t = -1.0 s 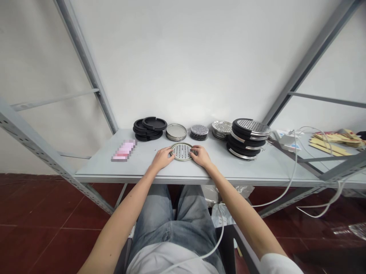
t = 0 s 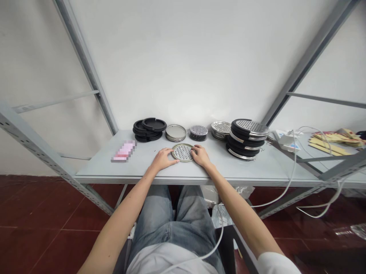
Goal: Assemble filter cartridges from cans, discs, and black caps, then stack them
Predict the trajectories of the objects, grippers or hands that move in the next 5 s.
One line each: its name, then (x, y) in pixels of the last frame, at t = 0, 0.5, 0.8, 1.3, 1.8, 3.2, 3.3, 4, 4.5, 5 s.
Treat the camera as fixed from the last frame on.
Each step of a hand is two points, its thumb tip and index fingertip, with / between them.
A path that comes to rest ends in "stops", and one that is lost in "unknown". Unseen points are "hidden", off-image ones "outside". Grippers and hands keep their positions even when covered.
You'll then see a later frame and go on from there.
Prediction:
right hand: (192, 151)/(191, 149) (194, 151)/(190, 150) (195, 151)/(190, 150) (194, 151)/(190, 150) (194, 152)/(190, 150) (194, 150)/(191, 149) (193, 150)/(191, 149) (186, 144)/(184, 148) stops

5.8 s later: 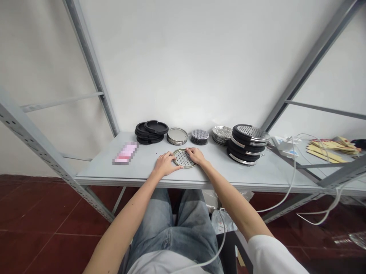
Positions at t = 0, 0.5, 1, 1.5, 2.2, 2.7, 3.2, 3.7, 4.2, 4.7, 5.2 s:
left hand: (183, 168)/(177, 160) (183, 168)/(177, 160) (183, 168)/(177, 160) (182, 166)/(177, 158) (179, 163)/(175, 154) stops
right hand: (186, 148)/(184, 153) (186, 148)/(185, 153) (189, 146)/(186, 151) (192, 145)/(188, 150) (193, 145)/(190, 150) (199, 153)/(196, 152) (199, 154)/(196, 153) (212, 142)/(212, 140) (209, 142)/(213, 139) (212, 141)/(215, 139) (212, 138)/(216, 135)

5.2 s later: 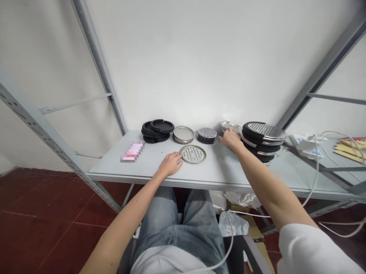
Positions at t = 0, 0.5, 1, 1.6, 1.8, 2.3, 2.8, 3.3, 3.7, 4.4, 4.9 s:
shiny perforated metal lid: (230, 127) (224, 126) (212, 130) (206, 138) (207, 140) (197, 142) (193, 146) (195, 151) (191, 153) stops
right hand: (220, 137)/(225, 133) (216, 131)/(219, 127) (218, 133)/(212, 128) (211, 134)/(209, 130) (212, 133)/(211, 129) (208, 135)/(209, 133) (202, 140)/(202, 137) (205, 145)/(202, 144) (199, 150)/(199, 146) (198, 151)/(199, 150) (198, 152)/(199, 151)

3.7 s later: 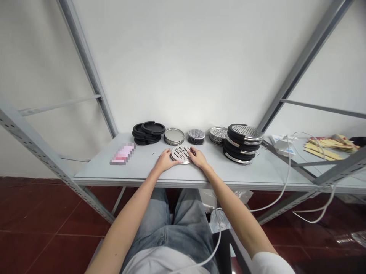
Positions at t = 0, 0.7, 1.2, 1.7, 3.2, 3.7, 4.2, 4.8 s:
left hand: (181, 162)/(175, 151) (181, 161)/(175, 151) (180, 162)/(176, 150) (180, 160)/(175, 150) (181, 163)/(176, 154) (182, 163)/(178, 154) (175, 153)/(173, 149) (174, 156)/(175, 150)

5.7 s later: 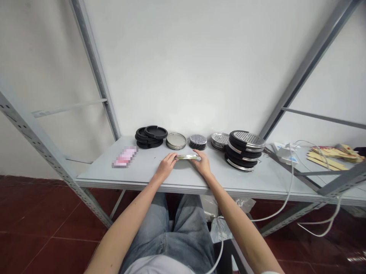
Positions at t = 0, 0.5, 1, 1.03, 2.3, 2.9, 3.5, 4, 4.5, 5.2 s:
left hand: (177, 159)/(179, 154) (179, 163)/(182, 156) (174, 160)/(177, 155) (175, 161)/(177, 154) (179, 163)/(182, 157) (178, 162)/(179, 151) (178, 162)/(181, 155) (178, 163)/(182, 157) (180, 164)/(181, 156) (182, 164)/(182, 155)
right hand: (191, 157)/(192, 151) (191, 160)/(188, 157) (193, 158)/(192, 154) (193, 158)/(192, 154) (188, 161)/(187, 159) (190, 159)/(190, 156) (192, 159)/(189, 154) (189, 161)/(187, 159) (193, 159)/(190, 154) (190, 159)/(191, 155)

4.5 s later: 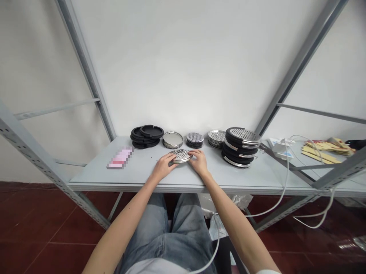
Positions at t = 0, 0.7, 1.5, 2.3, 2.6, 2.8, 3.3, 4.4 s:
right hand: (189, 158)/(187, 153) (187, 158)/(187, 154) (187, 159)/(185, 153) (183, 159)/(186, 152) (183, 160)/(184, 153) (181, 163)/(183, 152) (180, 165)/(183, 155) (183, 159)/(183, 153)

